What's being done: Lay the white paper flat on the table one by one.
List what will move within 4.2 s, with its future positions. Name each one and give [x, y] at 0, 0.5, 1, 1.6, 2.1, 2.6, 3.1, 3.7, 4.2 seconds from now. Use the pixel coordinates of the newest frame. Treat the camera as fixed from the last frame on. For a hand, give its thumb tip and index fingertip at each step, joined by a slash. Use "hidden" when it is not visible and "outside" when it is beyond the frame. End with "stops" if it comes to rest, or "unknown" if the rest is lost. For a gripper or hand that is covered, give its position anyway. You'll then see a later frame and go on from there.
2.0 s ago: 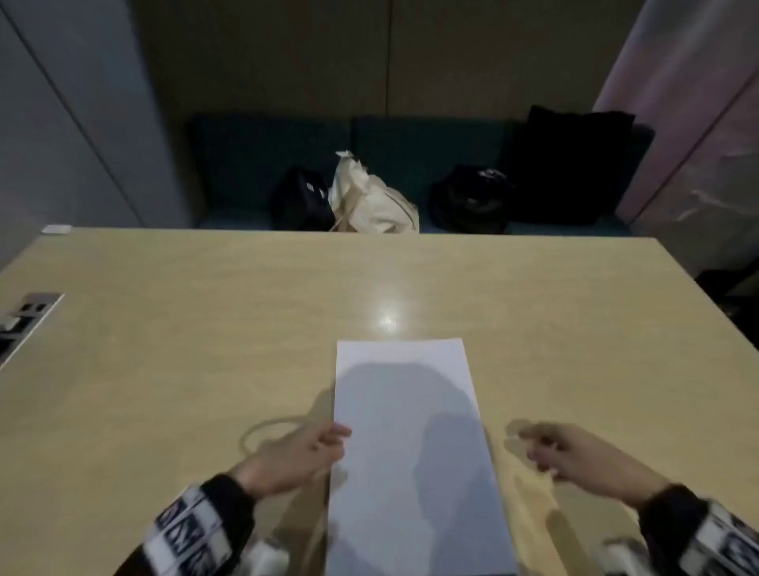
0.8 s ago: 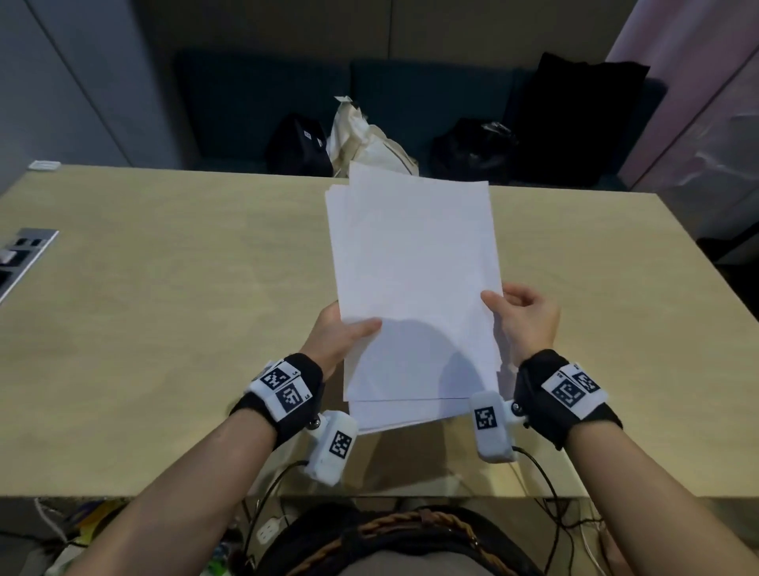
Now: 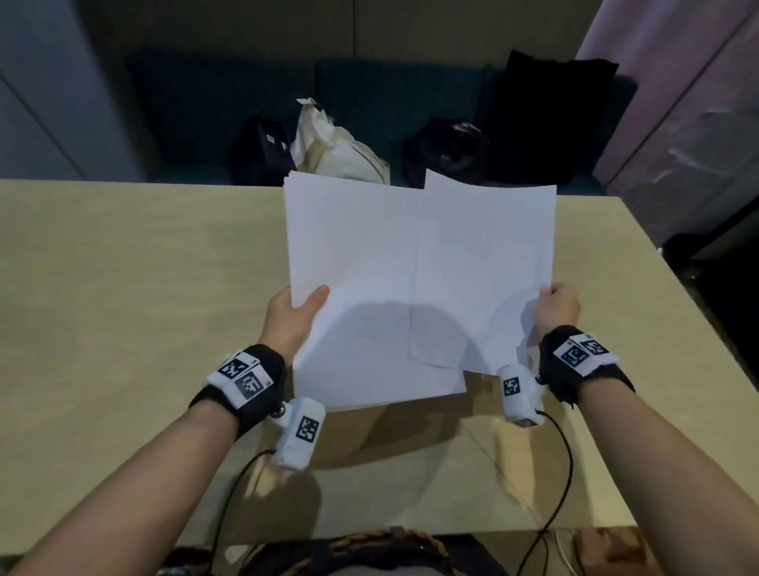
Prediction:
stack of white paper: [362, 291] [390, 292] [437, 291] [447, 287] [447, 290] [456, 285] [453, 282] [376, 266] [370, 273]
white paper sheet: [486, 273] [541, 294] [578, 269] [599, 250] stops
left hand: [323, 284]/[320, 278] [352, 293]/[346, 288] [399, 283]/[391, 281] [412, 278]/[406, 275] [412, 280]/[405, 278] [419, 276]/[411, 274] [415, 285]/[407, 274] [345, 279]/[339, 276] [333, 281]/[326, 275]
right hand: [552, 294]/[538, 298] [586, 289]/[603, 282] [539, 302]/[541, 287] [570, 290]/[572, 269] [578, 293]/[579, 272] [566, 266]/[561, 266] [517, 265]/[524, 261] [541, 261]/[534, 262] [491, 279]/[492, 263]

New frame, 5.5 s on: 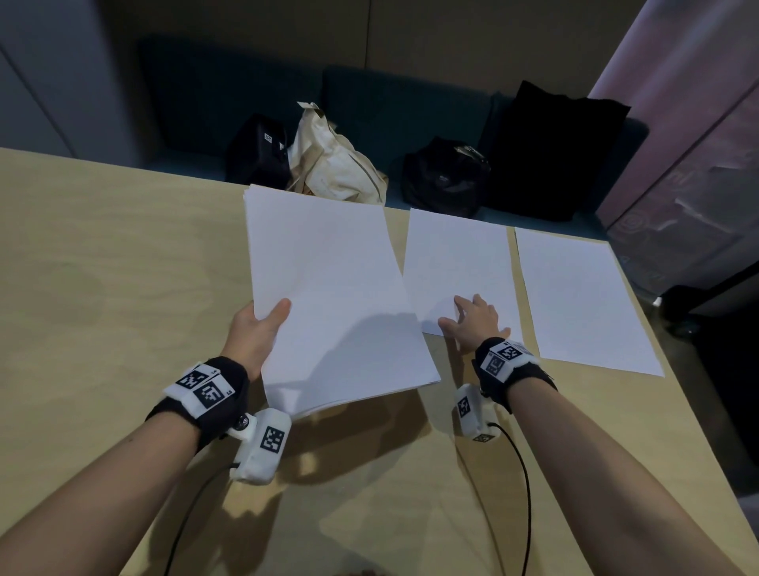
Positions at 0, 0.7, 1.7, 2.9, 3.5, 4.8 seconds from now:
stack of white paper: [332, 295] [308, 286] [159, 266] [166, 282] [171, 275] [53, 261]
left hand: [287, 300]/[288, 292] [263, 284]/[261, 278] [95, 271]/[103, 268] [107, 283]/[117, 278] [112, 277]/[122, 273] outside
right hand: [443, 321]/[454, 301] [385, 282]/[396, 277] [383, 262]/[394, 265] [301, 301]/[313, 282] [282, 265]/[285, 276] [262, 237]/[269, 238]

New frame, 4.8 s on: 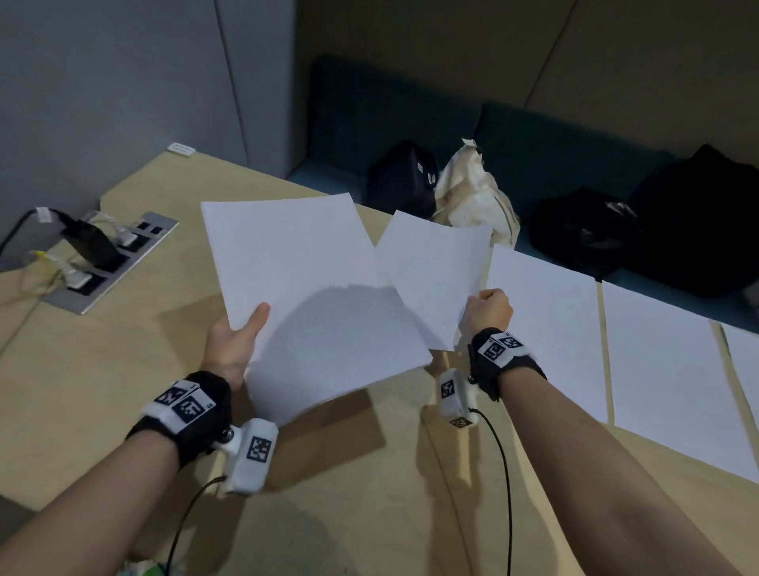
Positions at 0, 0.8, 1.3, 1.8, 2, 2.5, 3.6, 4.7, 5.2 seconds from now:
stack of white paper: [311, 299] [311, 314] [314, 319] [314, 321] [317, 323] [319, 321] [298, 303] [170, 326] [186, 337]
white paper sheet: hidden hidden hidden hidden hidden hidden hidden [282, 243] [254, 239]
left hand: [265, 304]/[262, 298] [264, 319]/[261, 313] [269, 324]/[267, 321] [268, 326]/[266, 320] [271, 326]/[269, 321] [273, 324]/[270, 319] [246, 310]/[242, 307] [110, 355]/[110, 352] [129, 364]/[130, 357]
right hand: [479, 298]/[479, 298] [420, 335]/[421, 327] [417, 343]/[424, 330] [420, 346]/[427, 324] [422, 347]/[428, 324] [434, 328]/[434, 318] [392, 298]/[394, 319] [349, 269]/[350, 258] [314, 289]/[328, 272]

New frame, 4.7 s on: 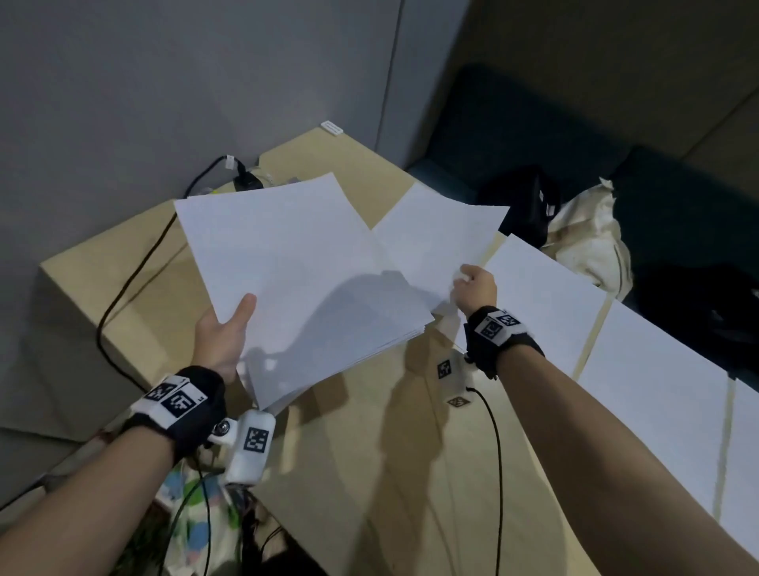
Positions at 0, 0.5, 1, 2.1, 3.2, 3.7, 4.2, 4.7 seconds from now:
stack of white paper: [299, 285] [309, 298] [307, 307] [306, 305] [363, 310] [440, 362] [492, 365] [489, 376]
white paper sheet: [436, 243] [421, 234] [423, 236] [429, 242] [412, 242] stops
white paper sheet: hidden hidden hidden hidden hidden [330, 323] [343, 367] [311, 383]
left hand: [252, 295]/[248, 291] [263, 307]/[262, 301] [261, 312]/[259, 307] [259, 310]/[258, 304] [298, 289]/[307, 296] [353, 363]/[337, 384] [307, 359]/[304, 360] [276, 357]/[274, 323]
right hand: [461, 281]/[463, 270] [423, 290]/[439, 278] [410, 303]/[401, 306] [414, 314]/[403, 310] [428, 317]/[428, 322] [504, 389]/[496, 379] [544, 421]/[542, 413] [523, 442]/[529, 429]

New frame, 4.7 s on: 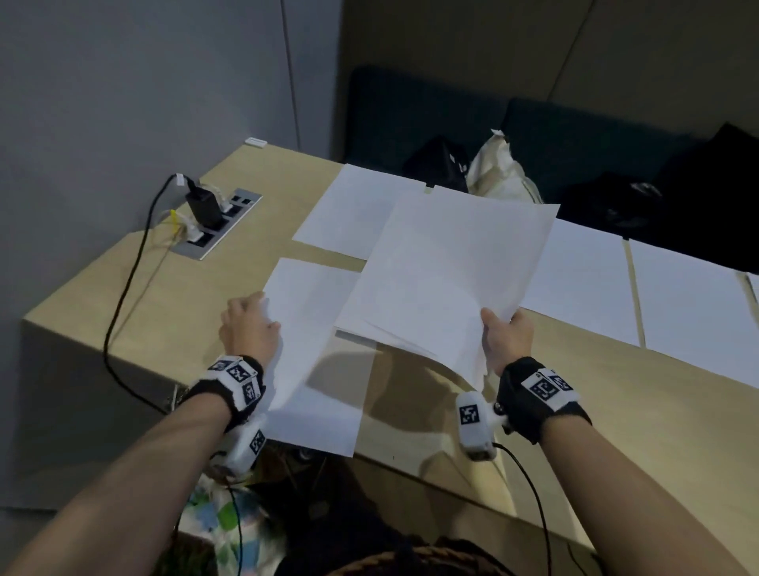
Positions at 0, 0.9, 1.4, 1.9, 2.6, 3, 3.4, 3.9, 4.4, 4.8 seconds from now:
stack of white paper: [448, 276] [474, 307] [471, 309] [444, 306] [519, 318] [576, 332] [599, 347] [606, 357] [600, 362] [584, 361]
white paper sheet: [311, 350] [297, 328] [292, 328] [276, 323] stops
white paper sheet: hidden hidden hidden hidden [423, 322] [430, 376] [434, 374] [433, 376] [433, 375] [420, 367]
left hand: [275, 323]/[263, 299] [334, 353]/[318, 303] [332, 351]/[315, 303] [359, 293]/[363, 291] [413, 308]/[392, 324] [391, 341]/[377, 328] [470, 385]/[448, 335] [457, 401]/[446, 339] [462, 395]/[448, 336] [509, 328]/[511, 336]
right hand: [487, 310]/[490, 304] [510, 339]/[517, 336] [512, 342]/[517, 338] [493, 334]/[493, 329] [564, 356]/[562, 353] [611, 383]/[608, 375] [631, 392]/[627, 385] [650, 406]/[646, 399] [647, 409]/[641, 402] [628, 398]/[620, 392]

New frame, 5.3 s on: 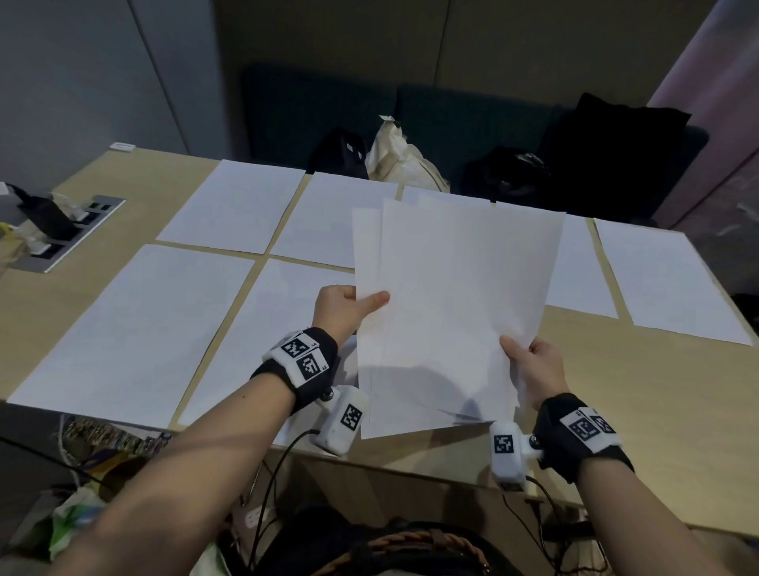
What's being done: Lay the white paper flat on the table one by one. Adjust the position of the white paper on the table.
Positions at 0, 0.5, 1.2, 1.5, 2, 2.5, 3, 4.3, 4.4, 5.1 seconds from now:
stack of white paper: [460, 309] [560, 315] [584, 344] [586, 347] [585, 350] [549, 335] [580, 341] hidden hidden hidden
white paper sheet: [370, 327] [442, 393] [434, 379] [428, 372] [429, 374] [407, 362] stops
left hand: [387, 293]/[380, 306] [413, 339]/[393, 345] [463, 394]/[451, 350] [460, 403]/[449, 344] [457, 407]/[448, 347] [468, 324]/[450, 309] [485, 331]/[475, 323] [535, 393]/[524, 358] [550, 394]/[548, 355] [595, 468]/[588, 399]
right hand: [501, 340]/[501, 337] [595, 358]/[601, 363] [620, 387]/[615, 386] [626, 390]/[624, 388] [621, 388]/[618, 387] [597, 370]/[592, 364] [628, 380]/[622, 372] [723, 447]/[729, 423] [712, 447]/[720, 419] [713, 455]/[720, 421]

